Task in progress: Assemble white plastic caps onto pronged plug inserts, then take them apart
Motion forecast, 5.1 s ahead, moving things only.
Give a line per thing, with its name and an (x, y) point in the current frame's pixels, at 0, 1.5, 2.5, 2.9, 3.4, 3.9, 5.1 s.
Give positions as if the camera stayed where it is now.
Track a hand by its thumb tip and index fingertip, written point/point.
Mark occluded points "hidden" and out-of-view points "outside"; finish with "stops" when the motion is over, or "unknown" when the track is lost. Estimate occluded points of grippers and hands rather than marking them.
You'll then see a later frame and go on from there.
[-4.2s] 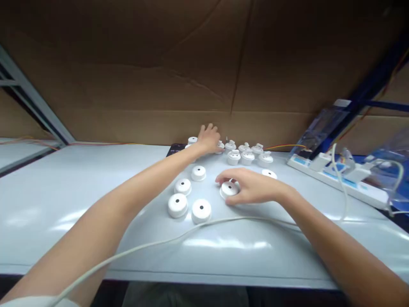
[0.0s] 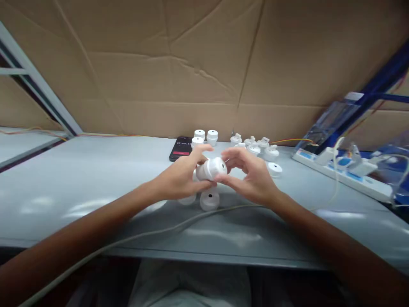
white round plastic cap: (217, 168) hidden (210, 141) stops
white round plastic cap: hidden (266, 139) (211, 172) (213, 179) (215, 176) (215, 181) (225, 135)
white pronged plug insert: (204, 171) hidden (209, 148) stops
white pronged plug insert: hidden hidden (203, 173) (205, 178) (206, 175) (207, 183) (224, 142)
right hand: (213, 178)/(220, 160) (265, 147)/(264, 132) (212, 187)/(210, 168) (212, 192)/(212, 174) (214, 193)/(213, 165) (214, 178)/(211, 179) (229, 141)/(231, 138)

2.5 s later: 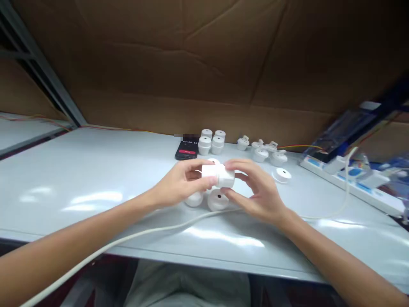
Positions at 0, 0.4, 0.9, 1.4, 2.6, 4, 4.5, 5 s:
white round plastic cap: (226, 176) (229, 183) (231, 180) (230, 185) (233, 136) stops
white round plastic cap: (213, 161) (213, 161) (213, 161) (213, 161) (213, 161) (255, 150) (242, 165) (236, 173)
white pronged plug insert: (210, 174) (212, 179) (213, 176) (214, 185) (232, 144) stops
white pronged plug insert: (243, 142) (243, 142) (243, 142) (243, 142) (244, 143) (236, 172) (219, 166) (221, 171)
left hand: (220, 181)/(221, 170) (223, 185)/(222, 181) (224, 183)/(212, 172) (224, 196)/(214, 183) (211, 191)/(210, 187) (238, 183)/(237, 170) (229, 174)/(226, 168) (231, 175)/(222, 181)
right hand: (225, 190)/(224, 171) (225, 196)/(225, 177) (229, 198)/(226, 168) (228, 181)/(223, 181) (237, 143)/(239, 139) (263, 148)/(257, 142) (236, 180)/(241, 160) (231, 190)/(236, 170)

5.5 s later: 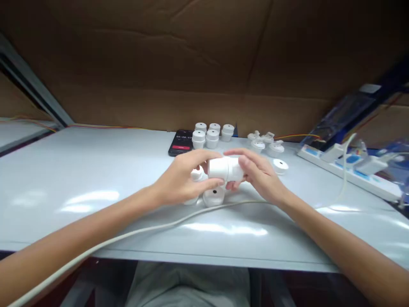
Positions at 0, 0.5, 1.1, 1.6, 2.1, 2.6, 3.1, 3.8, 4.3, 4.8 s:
white round plastic cap: (235, 169) (228, 166) (231, 168) (236, 149) (228, 137) stops
white round plastic cap: (197, 174) (197, 174) (197, 174) (197, 174) (189, 170) (208, 177) (257, 183) (247, 176) (229, 153) (223, 157)
white pronged plug insert: (218, 169) (212, 167) (213, 168) (223, 153) (225, 145) stops
white pronged plug insert: (258, 146) (258, 146) (258, 146) (258, 146) (258, 146) (258, 146) (258, 146) (261, 137) (204, 154) (206, 156)
left hand: (221, 177)/(223, 165) (216, 178)/(218, 163) (225, 175)/(208, 177) (216, 173)/(213, 156) (198, 166)/(193, 166) (201, 164)/(203, 158) (247, 151)/(252, 143) (263, 146)/(257, 133) (219, 164)/(211, 150) (220, 166)/(213, 152)
right hand: (233, 161)/(223, 158) (231, 162)/(226, 175) (229, 170)/(220, 167) (234, 153)/(234, 146) (225, 139)/(233, 135) (209, 178)/(205, 173) (258, 189)/(240, 185) (243, 186)/(237, 177) (225, 166)/(224, 148) (219, 171)/(224, 154)

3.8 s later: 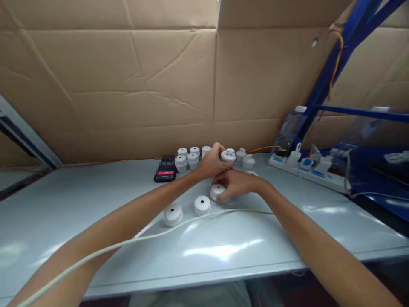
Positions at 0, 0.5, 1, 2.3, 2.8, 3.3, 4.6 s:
white round plastic cap: (218, 192) (195, 176) (185, 181) (181, 186) (187, 183) (215, 170) (213, 152)
white pronged plug insert: (228, 156) (180, 178) (179, 181) (176, 183) (182, 183) (217, 177) (213, 158)
left hand: (231, 164)/(225, 153) (191, 186)/(187, 174) (188, 188)/(186, 176) (183, 180)/(181, 186) (190, 190)/(188, 180) (190, 198)/(188, 190) (187, 204)/(186, 201)
right hand: (218, 201)/(214, 193) (198, 186)/(196, 171) (191, 192)/(193, 177) (188, 192)/(188, 173) (191, 182)/(191, 176) (212, 172)/(216, 164) (228, 162)/(226, 151)

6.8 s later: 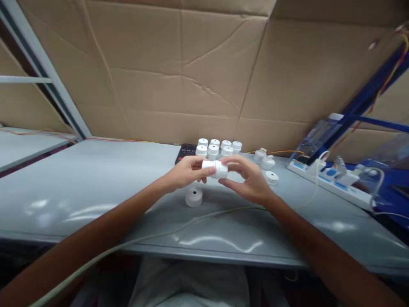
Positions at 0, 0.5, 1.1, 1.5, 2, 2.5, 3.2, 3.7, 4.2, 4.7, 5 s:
white round plastic cap: (222, 170) (221, 171) (225, 171) (221, 171) (224, 170) (229, 172) (228, 167) (249, 158) (239, 152) stops
white round plastic cap: (272, 178) (272, 178) (272, 178) (272, 178) (272, 178) (272, 178) (272, 178) (272, 178) (272, 178) (272, 179) (251, 177)
white pronged plug insert: (208, 168) (208, 168) (212, 167) (208, 168) (211, 167) (215, 170) (217, 167) (245, 163) (238, 159) stops
left hand: (220, 170)/(213, 174) (219, 164)/(213, 170) (221, 173)/(214, 162) (220, 163)/(212, 169) (219, 161)/(212, 166) (224, 180)/(221, 166) (219, 176)/(218, 166) (217, 186)/(216, 178) (216, 190)/(214, 186) (214, 191)/(203, 182) (214, 193)/(204, 185)
right hand: (221, 180)/(221, 164) (219, 180)/(221, 167) (222, 170)/(220, 167) (217, 179)/(220, 166) (221, 179)/(221, 171) (225, 163)/(222, 169) (228, 163)/(227, 162) (243, 159)/(249, 158) (240, 167)/(237, 150) (268, 173)/(270, 172) (248, 175)/(249, 172)

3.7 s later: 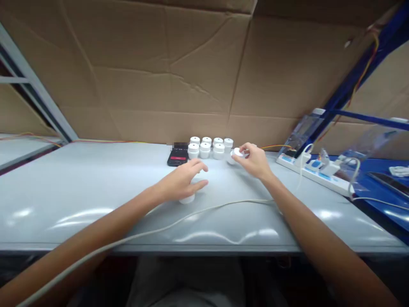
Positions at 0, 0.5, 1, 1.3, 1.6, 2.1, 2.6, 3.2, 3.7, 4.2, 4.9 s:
white round plastic cap: (238, 153) (229, 149) stops
white round plastic cap: (187, 197) (187, 197) (187, 197) (189, 193) (195, 180) stops
white round plastic cap: (258, 171) (258, 171) (260, 173) (240, 172) (227, 172) (227, 172) (227, 172) (208, 191) (209, 194) (216, 172) (215, 171)
white pronged plug insert: (250, 151) (250, 151) (250, 151) (250, 151) (250, 151) (252, 154) (234, 165) (211, 174) (209, 174) (205, 179) (204, 179)
left hand: (207, 183)/(207, 175) (207, 186)/(205, 183) (204, 187)/(195, 180) (204, 189)/(195, 183) (203, 180)/(201, 177) (203, 181)/(202, 179) (202, 184)/(204, 170) (215, 195)/(212, 171) (206, 184)/(211, 169) (207, 187)/(211, 173) (210, 186)/(208, 170)
right hand: (233, 156)/(239, 154) (231, 164)/(228, 146) (257, 168)/(259, 167) (238, 171)/(239, 168) (249, 152)/(252, 141) (249, 157)/(250, 152) (232, 162)/(237, 165) (214, 176)/(214, 175) (212, 201)/(208, 195) (221, 180)/(213, 167) (224, 179)/(215, 170)

